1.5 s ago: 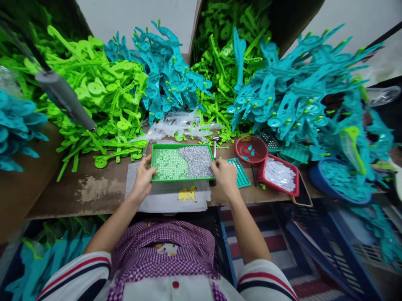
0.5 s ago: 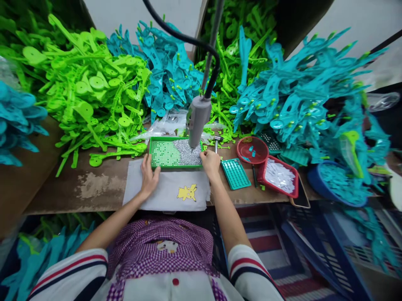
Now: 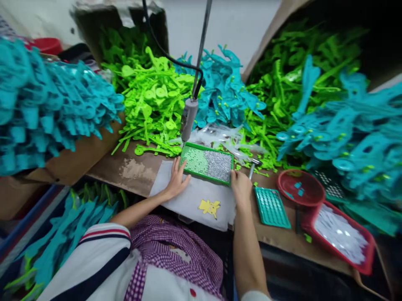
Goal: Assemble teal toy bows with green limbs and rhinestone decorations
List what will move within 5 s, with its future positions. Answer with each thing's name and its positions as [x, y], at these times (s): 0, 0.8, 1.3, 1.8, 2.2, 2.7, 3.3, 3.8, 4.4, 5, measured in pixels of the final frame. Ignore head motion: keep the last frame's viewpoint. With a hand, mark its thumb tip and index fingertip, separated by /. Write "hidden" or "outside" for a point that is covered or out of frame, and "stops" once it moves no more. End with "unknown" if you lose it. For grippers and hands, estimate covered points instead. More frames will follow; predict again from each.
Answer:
teal toy bow body: hidden outside outside outside [116, 141] [228, 151] [225, 172] [209, 156] [201, 158] [200, 157]
left hand: [186, 176]/[185, 162] [1, 86]/outside unknown
right hand: [232, 173]/[230, 176] [178, 178]/[175, 180] [175, 185]/[172, 187] [167, 191]/[165, 195] [142, 205]/[142, 185] [203, 199]/[206, 199] [215, 196]/[213, 197] [212, 177]/[214, 173] [204, 181]/[206, 175] [275, 205]/[275, 200]

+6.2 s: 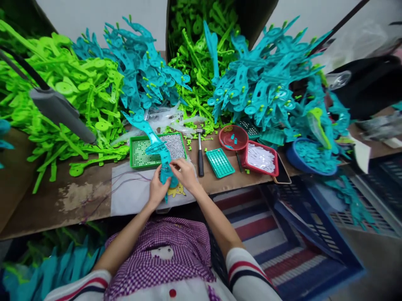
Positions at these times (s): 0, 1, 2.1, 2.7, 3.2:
right hand: [171, 165]/[169, 165] [167, 166]/[161, 164] [221, 151]/[219, 150] unknown

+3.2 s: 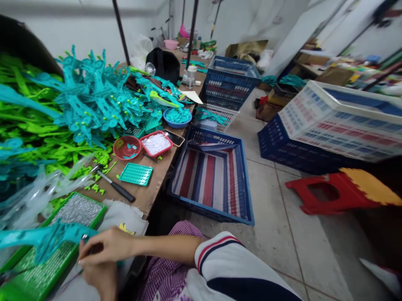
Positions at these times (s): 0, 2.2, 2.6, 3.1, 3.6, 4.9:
teal toy bow body: [53, 237] hidden [76, 220] [65, 222] [50, 237] [54, 233]
left hand: [108, 238]/[90, 232] [106, 263]/[91, 257] [91, 267]/[94, 263] [77, 275]/[79, 266] [71, 274]/[73, 266] outside

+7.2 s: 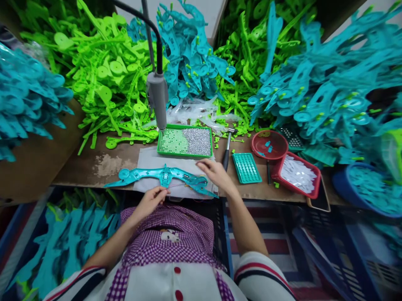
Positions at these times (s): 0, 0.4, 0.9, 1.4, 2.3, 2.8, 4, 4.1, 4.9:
left hand: [171, 192]/[172, 195] [154, 199]/[155, 200] [129, 173]/[130, 170] [181, 178]/[190, 179] [155, 183]/[151, 176] [157, 175]/[157, 178] [167, 184]/[163, 183] [167, 184]/[162, 184] [170, 184]/[166, 177]
right hand: [197, 164]/[196, 165] [276, 152]/[263, 158] [276, 155]/[268, 160] [176, 178]/[169, 161] [175, 175]/[174, 178] [179, 178]/[179, 181] [173, 180]/[173, 185] [174, 181]/[174, 184] [171, 178]/[170, 180]

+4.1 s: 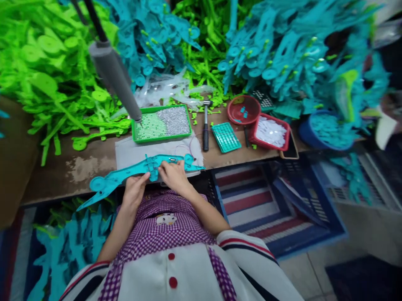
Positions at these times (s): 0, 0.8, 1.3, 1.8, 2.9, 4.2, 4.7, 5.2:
teal toy bow body: [151, 166] [151, 166] [149, 165] [149, 164] [145, 164] [137, 165] [151, 162] [156, 160]
left hand: [152, 172]/[148, 173] [154, 171]/[150, 165] [143, 166]/[147, 165] [144, 166]/[143, 167] [135, 165]/[136, 166] [63, 164]/[67, 172] [96, 169]/[92, 175] [78, 170]/[82, 164]
right hand: [159, 167]/[160, 171] [155, 165]/[156, 168] [154, 164]/[156, 167] [155, 162]/[155, 165] [161, 169]/[153, 169] [148, 154]/[144, 155] [164, 155]/[162, 154] [169, 154]/[168, 152]

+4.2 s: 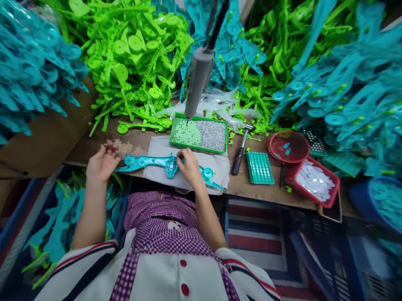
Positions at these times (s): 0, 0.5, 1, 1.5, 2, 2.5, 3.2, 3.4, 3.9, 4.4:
teal toy bow body: [171, 165] [180, 165] [184, 165] [187, 167] [174, 165] [157, 167] [157, 167] [157, 167] [170, 168] [178, 169]
lime green bow limb: [139, 126] [139, 126] [139, 126] [139, 126] [136, 138] [152, 144] [149, 145] [150, 168] [144, 147] [136, 149]
left hand: [107, 140]/[106, 147] [130, 154]/[125, 157] [115, 149]/[119, 145] [127, 150]/[131, 146] [126, 149]/[125, 149] [127, 157]/[127, 151] [126, 151]/[127, 154] [134, 187]/[137, 188] [136, 178]/[140, 177] [138, 177]/[143, 177]
right hand: [178, 156]/[174, 156] [192, 162]/[189, 160] [196, 163]/[195, 160] [199, 164]/[197, 161] [150, 164]/[149, 163] [147, 155]/[150, 146] [148, 154]/[149, 148] [152, 169]/[148, 166] [147, 155]/[141, 155] [145, 157]/[138, 159]

